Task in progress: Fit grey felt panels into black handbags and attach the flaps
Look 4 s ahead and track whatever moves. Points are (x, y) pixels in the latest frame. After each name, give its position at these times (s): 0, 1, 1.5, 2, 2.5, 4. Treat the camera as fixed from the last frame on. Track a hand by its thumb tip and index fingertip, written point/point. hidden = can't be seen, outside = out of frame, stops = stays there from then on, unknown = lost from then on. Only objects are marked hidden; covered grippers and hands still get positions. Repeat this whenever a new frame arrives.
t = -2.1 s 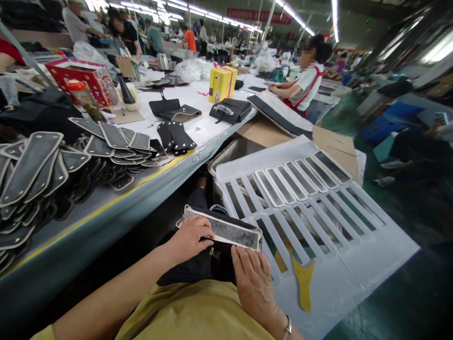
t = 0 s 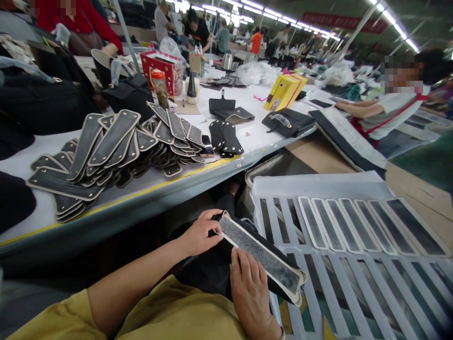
black handbag with grey felt panel: (255, 258) (259, 265) (267, 266) (264, 266) (254, 255) (252, 256)
left hand: (219, 236)/(219, 236) (219, 233)/(220, 231) (226, 239)/(229, 235) (238, 269)/(258, 239) (239, 263)/(255, 240) (225, 242)/(227, 213)
right hand: (238, 269)/(233, 251) (225, 260)/(222, 241) (277, 313)/(275, 288) (274, 293)/(279, 271) (248, 268)/(261, 247) (269, 265)/(273, 240)

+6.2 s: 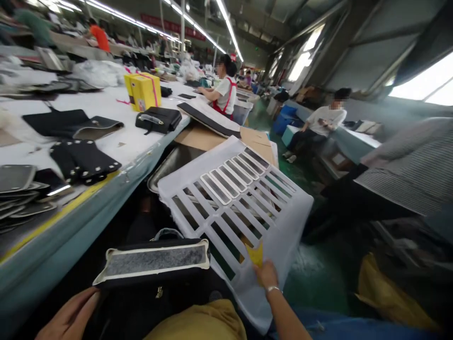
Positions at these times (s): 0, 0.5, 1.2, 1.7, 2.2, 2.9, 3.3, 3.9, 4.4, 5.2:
black handbag with grey felt panel: hidden hidden (156, 263) (156, 263) (145, 264) (139, 268) (138, 266) (133, 267) (131, 267) (132, 261)
yellow plastic scraper tool: (256, 256) (232, 251) (177, 239) (139, 240) (134, 240) (123, 245) stops

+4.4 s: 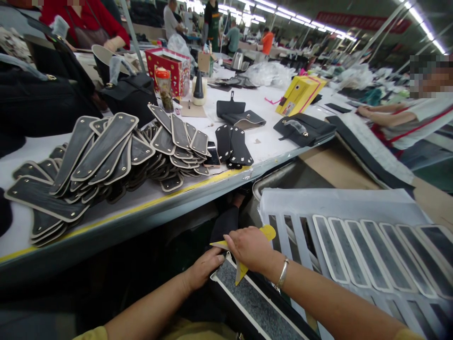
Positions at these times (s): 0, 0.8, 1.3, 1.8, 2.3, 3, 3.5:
black handbag with grey felt panel: (253, 305) (259, 303) (258, 297) (260, 302) (267, 304) (278, 328) (266, 318)
yellow plastic scraper tool: (243, 258) (245, 257) (244, 257) (245, 262) (247, 256) (259, 284) outside
left hand: (224, 255)/(235, 245) (228, 259)/(231, 249) (230, 258)/(230, 247) (229, 258)/(231, 249) (222, 246)/(230, 249) (237, 258)/(241, 251) (243, 260)/(242, 259)
right hand: (225, 237)/(232, 244) (222, 242)/(230, 243) (223, 243)/(228, 243) (223, 244)/(231, 245) (222, 243)/(231, 242) (243, 257)/(247, 260) outside

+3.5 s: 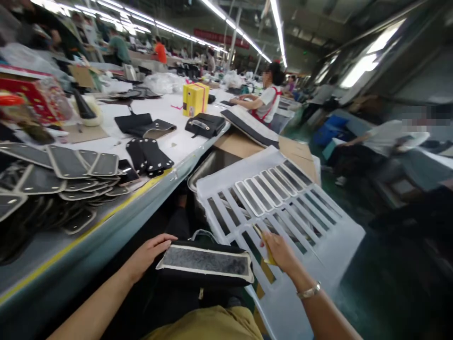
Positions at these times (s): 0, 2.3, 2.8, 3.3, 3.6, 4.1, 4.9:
yellow plastic scraper tool: (268, 250) hidden (257, 272) (257, 268) (258, 267) (258, 267) (264, 269)
left hand: (175, 241)/(180, 242) (246, 292)/(260, 270) (244, 294)/(253, 268) (242, 291)/(250, 265) (242, 290)/(251, 262) (245, 288)/(251, 263) (246, 290)/(250, 259)
right hand: (265, 233)/(264, 250) (257, 255)/(256, 263) (262, 254)/(261, 268) (261, 251)/(261, 263) (260, 250)/(261, 261) (259, 249)/(260, 257) (259, 250)/(259, 256)

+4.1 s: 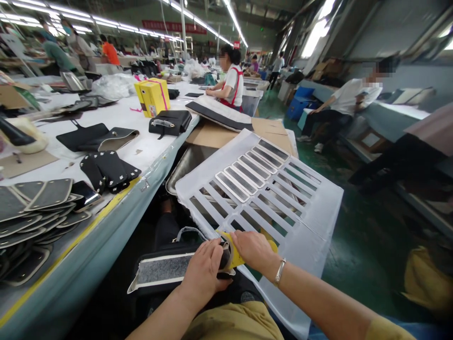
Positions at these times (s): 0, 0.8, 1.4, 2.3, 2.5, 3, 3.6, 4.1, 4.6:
black handbag with grey felt panel: (177, 274) (183, 271) (183, 271) (186, 271) (185, 269) (185, 269) (185, 273) (186, 274) (177, 282)
yellow plastic scraper tool: (234, 252) (241, 253) (245, 254) (251, 263) (263, 262) (258, 223) (223, 222) (251, 238) (155, 229)
left hand: (225, 277)/(226, 251) (228, 278)/(226, 248) (231, 277)/(226, 241) (234, 277)/(228, 243) (232, 278)/(225, 241) (233, 278)/(227, 244) (235, 286)/(226, 244) (164, 302)/(150, 254) (136, 297)/(128, 261)
right hand: (231, 235)/(237, 241) (232, 236)/(237, 241) (233, 237)/(240, 243) (240, 244)/(245, 250) (250, 240)/(255, 251) (260, 206)/(248, 215) (220, 199)/(213, 216) (247, 223)/(240, 233) (136, 234)/(143, 217)

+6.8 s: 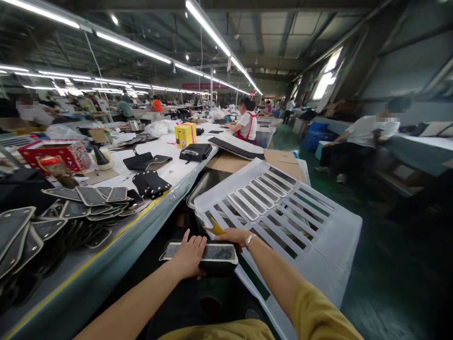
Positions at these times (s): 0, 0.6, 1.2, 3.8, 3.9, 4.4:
black handbag with grey felt panel: (205, 256) (178, 262) (176, 265) (195, 257) (195, 256) (197, 254)
yellow plastic scraper tool: (217, 229) (200, 264) (225, 261) hidden hidden hidden
left hand: (206, 273)/(207, 238) (169, 236)/(187, 230) (192, 245)/(175, 223) (234, 259)/(237, 238) stops
right hand: (215, 239)/(217, 243) (193, 258)/(187, 260) (219, 252)/(218, 258) unknown

